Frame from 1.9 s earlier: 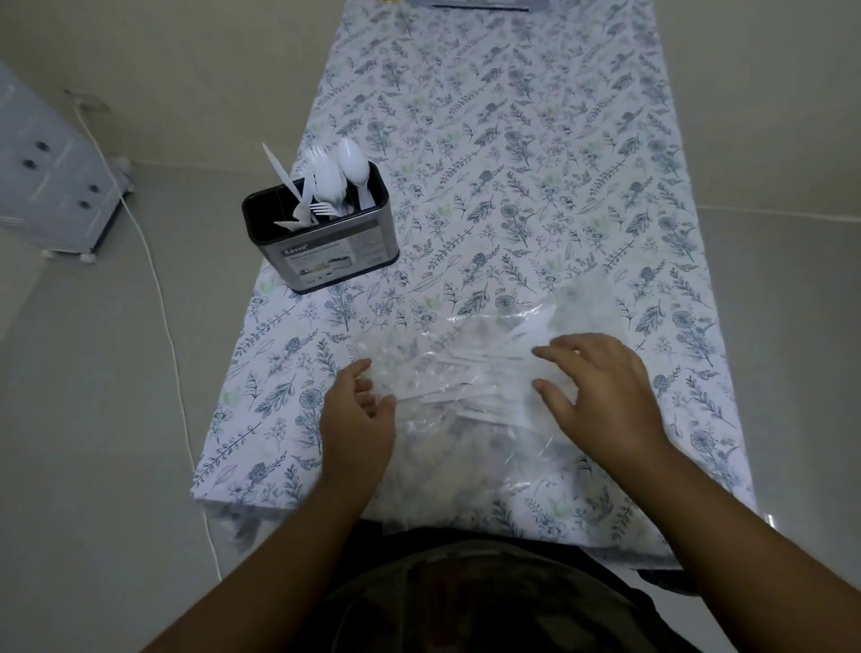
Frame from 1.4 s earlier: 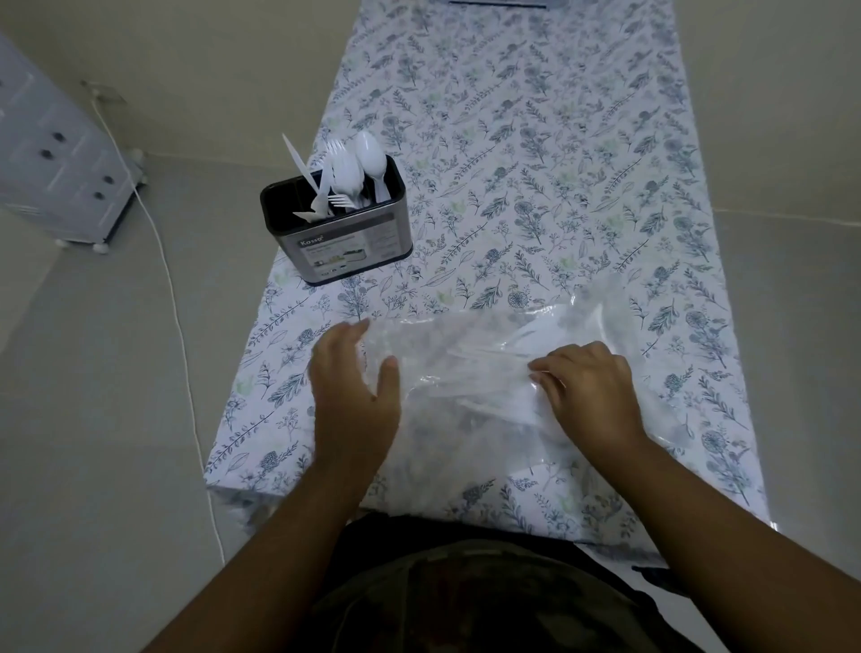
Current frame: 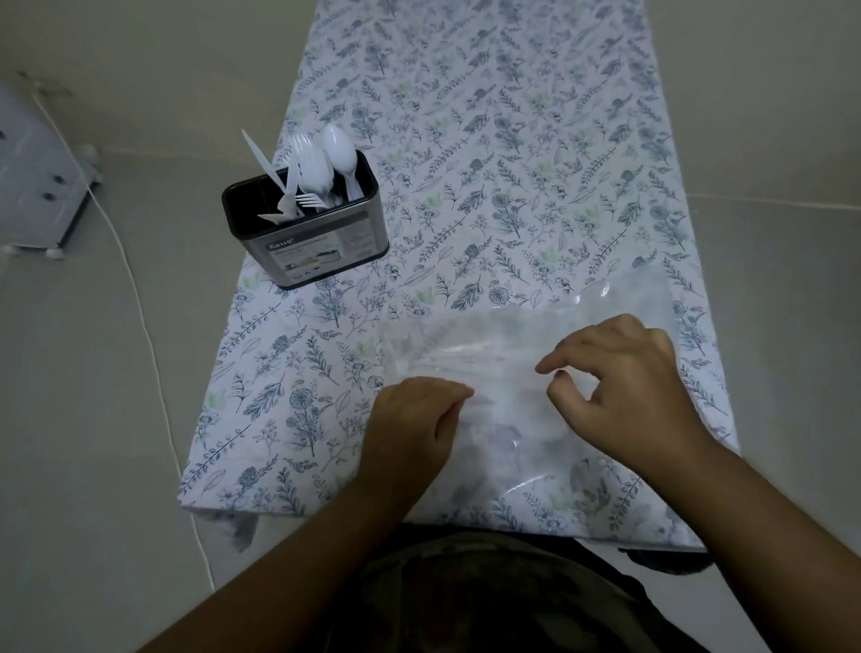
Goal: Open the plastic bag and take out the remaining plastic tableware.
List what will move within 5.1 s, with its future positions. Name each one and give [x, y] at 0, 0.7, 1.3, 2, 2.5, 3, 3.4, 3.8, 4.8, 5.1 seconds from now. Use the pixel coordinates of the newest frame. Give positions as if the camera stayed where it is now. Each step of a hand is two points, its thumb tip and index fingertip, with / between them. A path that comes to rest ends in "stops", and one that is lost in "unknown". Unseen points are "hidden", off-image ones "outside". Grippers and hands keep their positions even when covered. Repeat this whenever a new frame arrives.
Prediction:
clear plastic bag: [531, 393] [536, 376] [571, 340] [568, 331] [551, 339] [562, 342] [572, 343] stops
bunch of white plastic cutlery: [498, 380] [498, 380] [498, 380] [498, 380] [498, 380] [482, 384] [493, 387] [490, 390] [491, 394] [457, 391]
left hand: [454, 400]/[465, 389] [425, 392]/[427, 359] [433, 412]/[430, 376] [408, 351]/[422, 347] [457, 416]/[451, 375] [508, 410]/[475, 360] [492, 406]/[473, 367] [482, 398]/[477, 377] [472, 401]/[476, 387] [449, 412]/[436, 397]
right hand: [559, 376]/[541, 373] [548, 371]/[540, 353] [532, 363]/[514, 359] [431, 409]/[473, 396] [489, 354]/[480, 381] [512, 342]/[489, 349] [520, 342]/[497, 345] [524, 342]/[500, 342] [522, 347]/[503, 346] [506, 352]/[502, 334]

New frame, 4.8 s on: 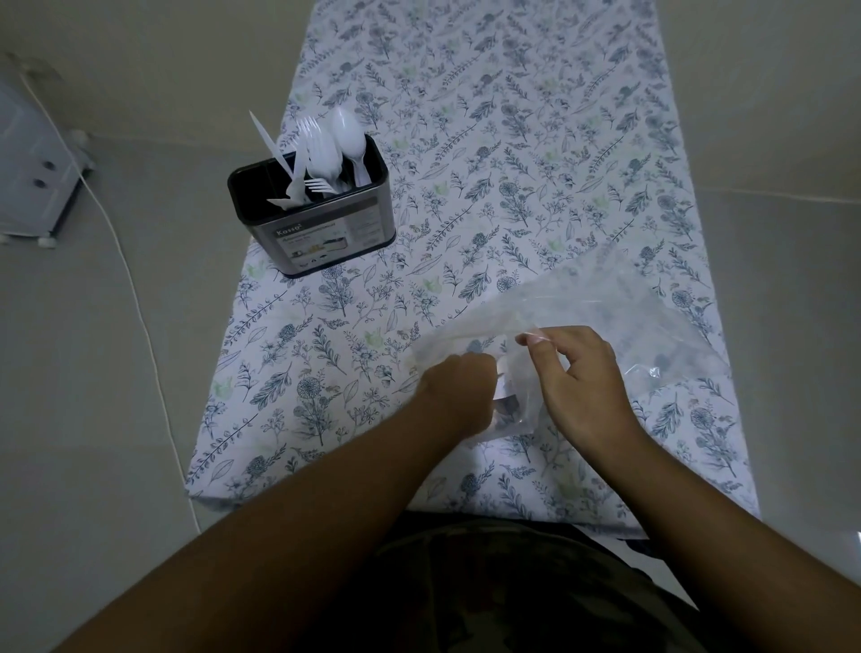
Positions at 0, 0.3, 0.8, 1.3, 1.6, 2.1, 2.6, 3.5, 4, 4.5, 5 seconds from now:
clear plastic bag: [589, 331] [587, 332] [573, 345] [591, 339] [597, 338] [593, 346] [600, 345] [597, 332] [594, 332] [556, 323] [540, 347]
bunch of white plastic cutlery: [504, 382] [472, 380] [397, 415] [346, 427] [350, 395] [388, 347] [392, 341] stops
white plastic spoon: hidden hidden hidden [442, 358] [442, 358] [442, 358] [454, 371] [349, 402] [413, 404] [422, 411] [431, 402]
left hand: [481, 390]/[486, 376] [458, 401]/[446, 386] [394, 448]/[381, 425] [331, 477]/[329, 458] [355, 429]/[338, 436] [412, 379]/[360, 353] [442, 381]/[438, 376] [312, 436]/[317, 435] [398, 409]/[390, 399] [414, 436]/[405, 427] [416, 388]/[355, 343]
right hand: [535, 336]/[514, 334] [519, 340]/[514, 322] [431, 384]/[426, 338] [473, 336]/[474, 305] [478, 363]/[474, 320] [463, 390]/[463, 339] [492, 376]/[486, 337] [482, 422]/[484, 355] [529, 419]/[540, 372] [502, 410]/[498, 349] [485, 444]/[481, 375]

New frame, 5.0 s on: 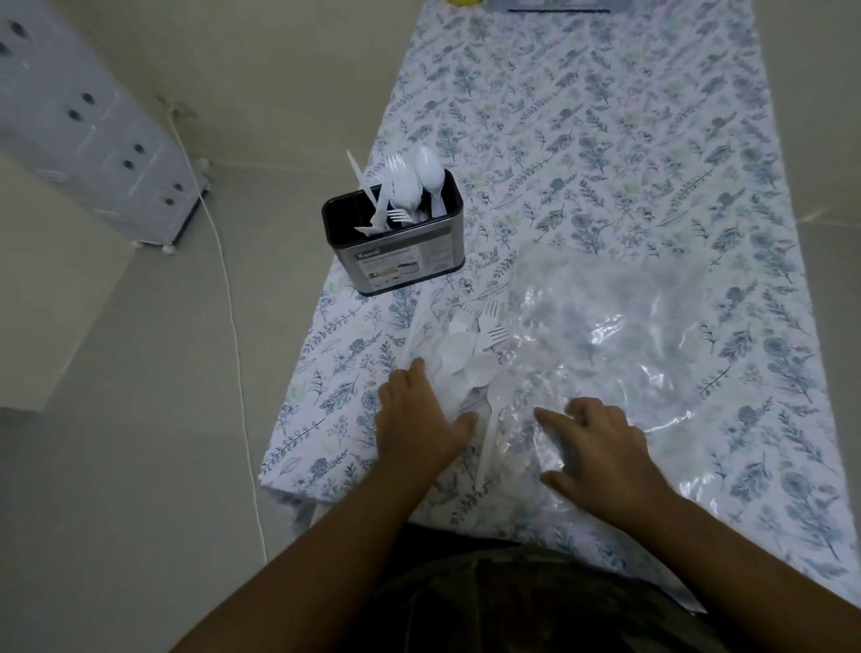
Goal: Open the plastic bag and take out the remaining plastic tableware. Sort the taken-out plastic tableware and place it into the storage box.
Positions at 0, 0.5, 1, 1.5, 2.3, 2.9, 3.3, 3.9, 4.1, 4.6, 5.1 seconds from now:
bunch of white plastic cutlery: [457, 364] [472, 370] [467, 380] [476, 378] [445, 380] [438, 371] [433, 382] stops
bunch of white plastic knives: hidden hidden hidden [535, 419] [514, 422] [566, 452] [541, 393] [501, 381] [500, 385] [525, 403] [506, 390]
left hand: [473, 411]/[418, 362] [486, 402]/[482, 383] [460, 398]/[465, 396] [468, 402]/[433, 371] [441, 417]/[431, 419] [477, 406]/[456, 363] [402, 355]/[390, 347] [431, 405]/[424, 408] [496, 434]/[487, 435] [396, 403]/[395, 404] [486, 423]/[486, 419]
right hand: [539, 478]/[539, 407] [517, 392]/[515, 380] [521, 410]/[516, 400] [535, 401]/[534, 397] [509, 444]/[520, 407] [597, 464]/[566, 474] [544, 414]/[529, 419] [473, 367]/[465, 388] [472, 384]/[466, 409] [497, 400]/[491, 403] [481, 392]/[475, 399]

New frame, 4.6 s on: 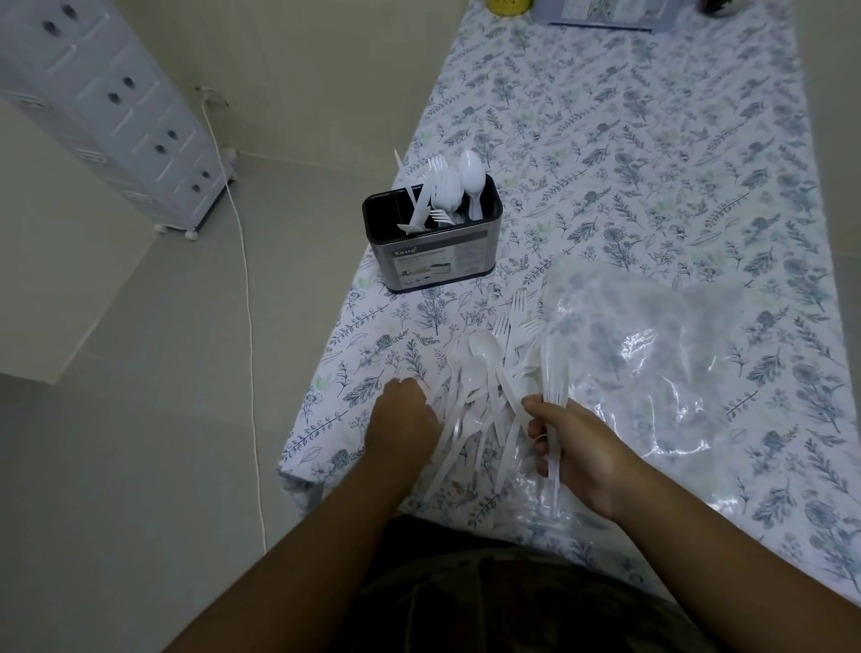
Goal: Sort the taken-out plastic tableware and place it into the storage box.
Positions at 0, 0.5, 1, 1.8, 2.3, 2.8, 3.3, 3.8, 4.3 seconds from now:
bunch of white plastic cutlery: [484, 390] [484, 390] [484, 390] [484, 390] [484, 390] [485, 370] [497, 370] [499, 363] [499, 363]
bunch of white plastic knives: [553, 411] [535, 396] [554, 423] [548, 400] [546, 412] [564, 404] [570, 409] [573, 413] [574, 418]
left hand: [421, 401]/[418, 401] [514, 426]/[513, 423] [437, 399]/[434, 373] [453, 385]/[443, 392] [480, 424]/[480, 409] [454, 394]/[441, 370] [454, 381]/[447, 372] [477, 372]/[470, 378] [477, 383]/[465, 388]
right hand: [525, 405]/[518, 407] [510, 396]/[503, 402] [534, 418]/[531, 413] [530, 397]/[517, 394] [526, 401]/[519, 406] [541, 406]/[538, 398] [546, 408]/[541, 405] stops

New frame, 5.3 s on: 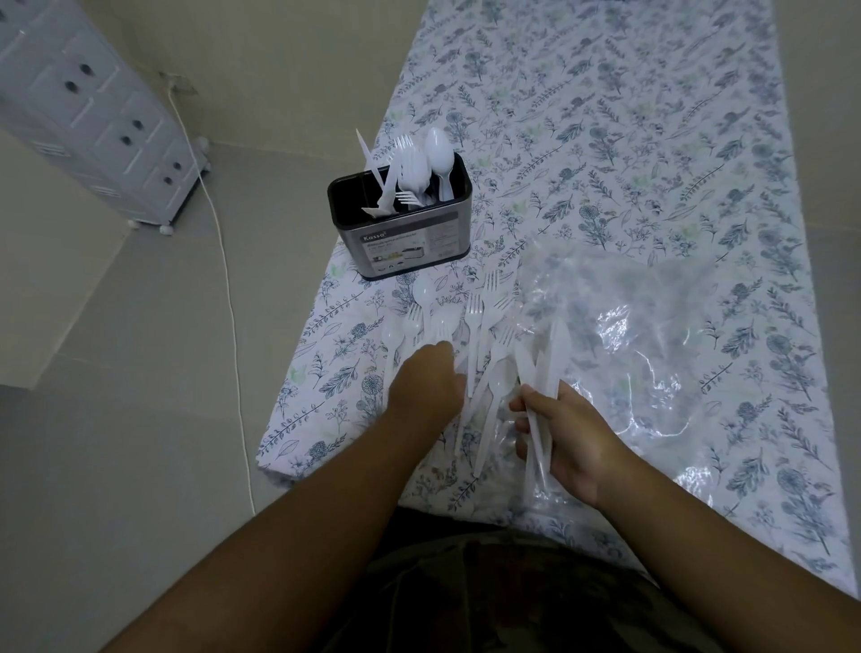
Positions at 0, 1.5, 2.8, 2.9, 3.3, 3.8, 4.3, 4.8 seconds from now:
bunch of white plastic cutlery: [457, 347] [457, 347] [457, 347] [457, 347] [440, 340] stops
bunch of white plastic knives: [541, 401] [532, 401] [530, 369] [531, 376] [541, 389] [537, 388] [520, 388] [511, 393]
left hand: [458, 368]/[446, 365] [483, 425]/[480, 430] [445, 378]/[430, 357] [447, 384]/[420, 346] [496, 402]/[472, 355] [464, 391]/[435, 345] [513, 400]/[530, 396] [509, 403]/[513, 402]
right hand: [518, 389]/[513, 394] [504, 389]/[504, 386] [504, 370]/[500, 365] [518, 367]/[504, 380] [525, 388]/[512, 390] [535, 383]/[519, 396] [517, 383]/[494, 377] [513, 387]/[497, 395]

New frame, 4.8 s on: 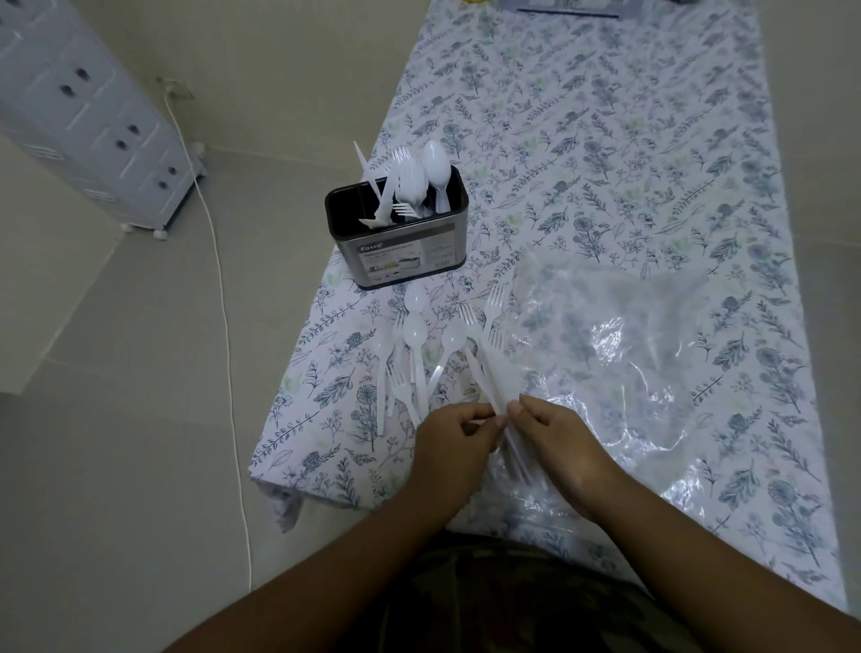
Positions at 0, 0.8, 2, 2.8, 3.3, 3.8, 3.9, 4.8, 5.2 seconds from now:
bunch of white plastic knives: [506, 404] [519, 390] [525, 378] [529, 403] [540, 406] [524, 385] [522, 386] [518, 383] [469, 322]
left hand: [504, 415]/[508, 414] [502, 401]/[508, 374] [514, 397]/[521, 408] [492, 365]/[498, 373] [455, 344]/[441, 327] [523, 391]/[522, 389] [520, 386]/[523, 376] [511, 398]/[511, 368] [453, 329]/[461, 330]
right hand: [508, 399]/[492, 406] [524, 401]/[515, 397] [523, 382]/[507, 395] [498, 400]/[482, 407] [512, 401]/[505, 398] [527, 384]/[497, 380] [529, 382]/[501, 381] [525, 406]/[514, 403] [473, 327]/[475, 342]

